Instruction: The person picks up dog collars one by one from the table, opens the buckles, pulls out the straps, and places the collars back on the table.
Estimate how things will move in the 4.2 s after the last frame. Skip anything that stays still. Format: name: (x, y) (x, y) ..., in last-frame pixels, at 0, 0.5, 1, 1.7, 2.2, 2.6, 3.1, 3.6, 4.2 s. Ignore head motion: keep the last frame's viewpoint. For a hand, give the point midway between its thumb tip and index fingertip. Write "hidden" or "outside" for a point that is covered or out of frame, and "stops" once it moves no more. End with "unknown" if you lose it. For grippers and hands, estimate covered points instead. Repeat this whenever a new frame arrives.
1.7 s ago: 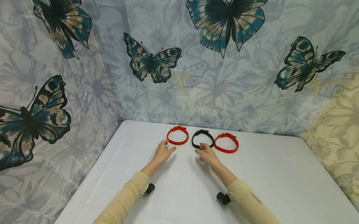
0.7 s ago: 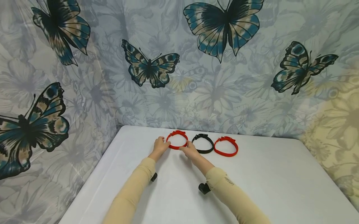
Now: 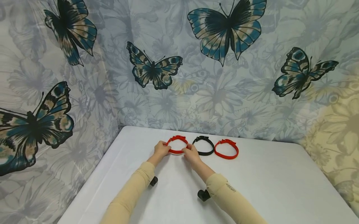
red dog collar: (177, 145) (177, 153) (187, 165) (197, 178) (199, 184) (199, 186) stops
left hand: (173, 146) (173, 154) (183, 166) (191, 178) (192, 187) stops
right hand: (190, 147) (194, 154) (200, 168) (211, 182) (215, 186) stops

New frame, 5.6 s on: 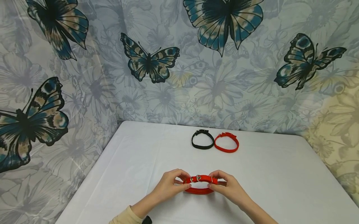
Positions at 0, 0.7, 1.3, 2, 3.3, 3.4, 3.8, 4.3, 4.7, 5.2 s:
left hand: (196, 183) (202, 180) (203, 181) (208, 182) (207, 178) (207, 179) (209, 182) (209, 180) (208, 177) (207, 170)

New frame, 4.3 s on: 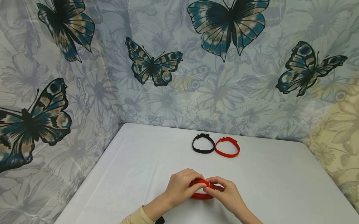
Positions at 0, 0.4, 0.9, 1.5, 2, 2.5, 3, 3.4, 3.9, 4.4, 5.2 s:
red dog collar: (202, 189) (202, 189) (199, 193) (200, 196) stops
left hand: (210, 184) (209, 181) (208, 174) (211, 173) (203, 167) (202, 165) (203, 165) (203, 166) (200, 178) (199, 186) (200, 185)
right hand: (209, 185) (209, 184) (209, 182) (210, 184) (209, 180) (206, 179) (203, 179) (202, 180) (209, 177) stops

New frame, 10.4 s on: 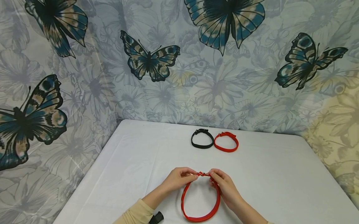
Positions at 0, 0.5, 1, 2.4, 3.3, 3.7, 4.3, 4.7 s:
red dog collar: (200, 198) (200, 199) (201, 203) (204, 175) (206, 161) stops
left hand: (202, 177) (203, 178) (199, 176) (170, 152) (169, 157) (168, 158) (171, 163) (189, 160)
right hand: (214, 173) (216, 173) (218, 173) (248, 162) (252, 167) (250, 169) (247, 168) (233, 158)

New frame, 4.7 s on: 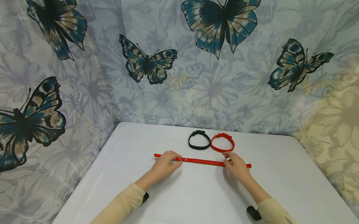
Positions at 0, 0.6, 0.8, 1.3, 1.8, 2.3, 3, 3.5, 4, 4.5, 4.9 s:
black dog collar: (199, 140) (199, 140) (199, 140) (201, 141) (197, 141) (196, 144) (198, 154) (197, 165) (197, 170) stops
left hand: (186, 161) (194, 141) (193, 140) (195, 140) (193, 140) (192, 142) (192, 157) (190, 169) (189, 174) stops
right hand: (229, 158) (217, 148) (217, 148) (214, 147) (214, 146) (212, 149) (213, 161) (213, 171) (214, 176) stops

